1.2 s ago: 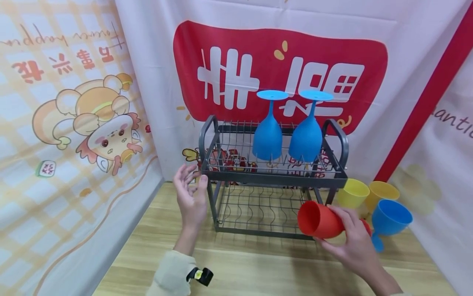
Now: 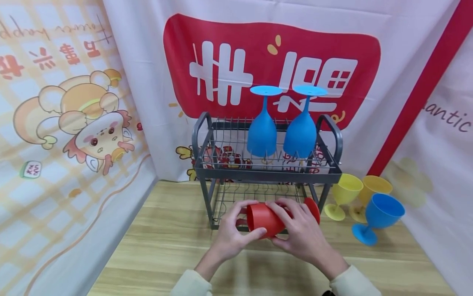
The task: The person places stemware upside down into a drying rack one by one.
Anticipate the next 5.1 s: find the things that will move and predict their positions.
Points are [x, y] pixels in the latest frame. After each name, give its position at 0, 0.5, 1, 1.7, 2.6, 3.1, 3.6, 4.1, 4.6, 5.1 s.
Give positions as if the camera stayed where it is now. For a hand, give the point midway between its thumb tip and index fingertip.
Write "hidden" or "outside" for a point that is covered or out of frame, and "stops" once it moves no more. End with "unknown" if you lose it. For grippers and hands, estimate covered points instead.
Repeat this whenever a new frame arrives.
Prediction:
red plastic goblet: [275, 217] [270, 209] [274, 207] [282, 219] [294, 223] [324, 225] [350, 221] [376, 194] [372, 154] [342, 125]
left hand: [258, 213] [251, 208] [254, 213] [268, 224] [261, 217] [189, 178] [196, 149] stops
right hand: [265, 222] [270, 218] [272, 212] [278, 220] [288, 221] [318, 223] [344, 220] [368, 196] [365, 158] [336, 132]

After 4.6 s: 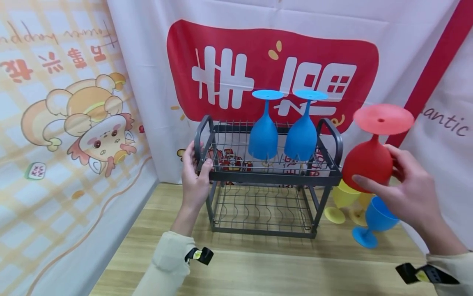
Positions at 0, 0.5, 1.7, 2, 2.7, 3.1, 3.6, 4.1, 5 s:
red plastic goblet: [371, 156] [342, 128] [240, 118] [224, 116] [222, 124] [226, 130] stops
right hand: [365, 160] [336, 135] [238, 128] [222, 126] [218, 130] [221, 137] [223, 135] [231, 132] [333, 156]

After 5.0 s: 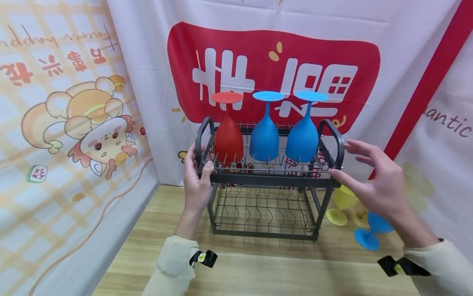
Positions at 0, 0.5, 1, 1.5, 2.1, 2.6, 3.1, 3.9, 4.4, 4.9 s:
blue plastic goblet: [378, 224] [378, 224] [378, 224] [381, 219] [382, 219] [383, 226] [372, 223] [314, 226] [288, 226] [280, 223]
left hand: [201, 152] [201, 152] [200, 152] [200, 152] [201, 152] [201, 152] [194, 162] [248, 212] [270, 220] [267, 218]
right hand: [334, 157] [382, 177] [399, 204] [386, 216] [380, 218] [385, 223] [372, 219] [307, 225] [278, 227] [272, 225]

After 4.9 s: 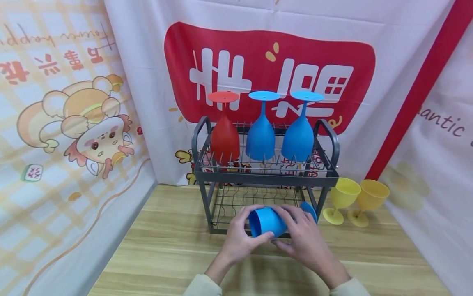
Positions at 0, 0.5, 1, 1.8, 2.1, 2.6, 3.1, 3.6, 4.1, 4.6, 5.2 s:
blue plastic goblet: [275, 221] [271, 212] [277, 215] [289, 227] [287, 230] [287, 217] [290, 199] stops
left hand: [264, 217] [255, 211] [260, 218] [207, 214] stops
right hand: [269, 224] [274, 219] [273, 216] [286, 224] [285, 226] [284, 215] [285, 198] [289, 196] [289, 196] [293, 211] [334, 220]

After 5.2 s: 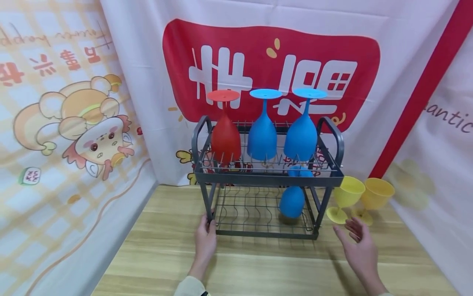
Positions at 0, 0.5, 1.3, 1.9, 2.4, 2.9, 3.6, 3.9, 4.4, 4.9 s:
light yellow plastic goblet: [347, 195] [347, 195] [346, 195] [342, 197] [356, 209] [350, 216] [311, 227] [297, 231] [286, 233] [281, 234]
left hand: [211, 214] [210, 214] [211, 214] [211, 214] [211, 214] [210, 214] [209, 214] [206, 218] [241, 218] [265, 229]
right hand: [339, 220] [342, 206] [344, 195] [341, 194] [353, 206] [346, 215] [307, 223] [292, 229] [278, 233] [272, 237]

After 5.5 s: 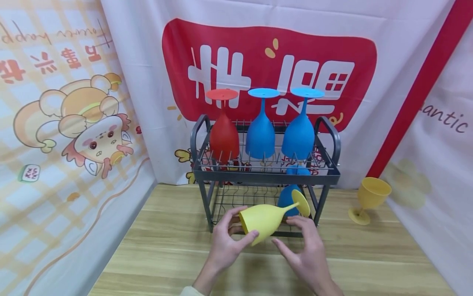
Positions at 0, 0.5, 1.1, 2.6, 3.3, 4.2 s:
light yellow plastic goblet: [270, 219] [278, 223] [284, 229] [271, 207] [267, 201] [266, 198]
right hand: [275, 228] [275, 223] [278, 226] [265, 205] [263, 197] [267, 199]

